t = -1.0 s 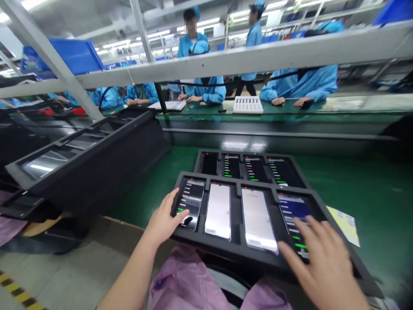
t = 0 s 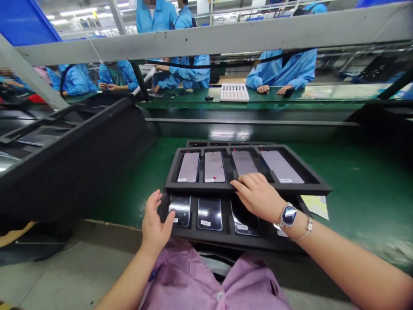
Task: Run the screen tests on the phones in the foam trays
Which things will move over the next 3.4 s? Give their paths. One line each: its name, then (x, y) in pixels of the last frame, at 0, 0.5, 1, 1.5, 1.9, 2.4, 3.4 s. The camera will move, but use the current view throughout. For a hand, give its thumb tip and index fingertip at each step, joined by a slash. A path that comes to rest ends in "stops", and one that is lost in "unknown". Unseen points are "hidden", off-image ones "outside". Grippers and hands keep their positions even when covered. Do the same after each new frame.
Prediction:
black foam tray holding four phones with lit screens: (230, 167) (229, 156) stops
left hand: (171, 211)/(158, 194) (177, 204)/(169, 186) (221, 168)/(220, 160) (221, 169)/(220, 159) (199, 167)/(194, 156) (200, 167)/(200, 161) (188, 193)/(190, 175)
right hand: (238, 190)/(231, 185) (236, 172)/(231, 168) (245, 168)/(241, 163) (264, 169)/(259, 161) (281, 170)/(278, 163) (281, 170)/(278, 162) (239, 221)/(243, 203)

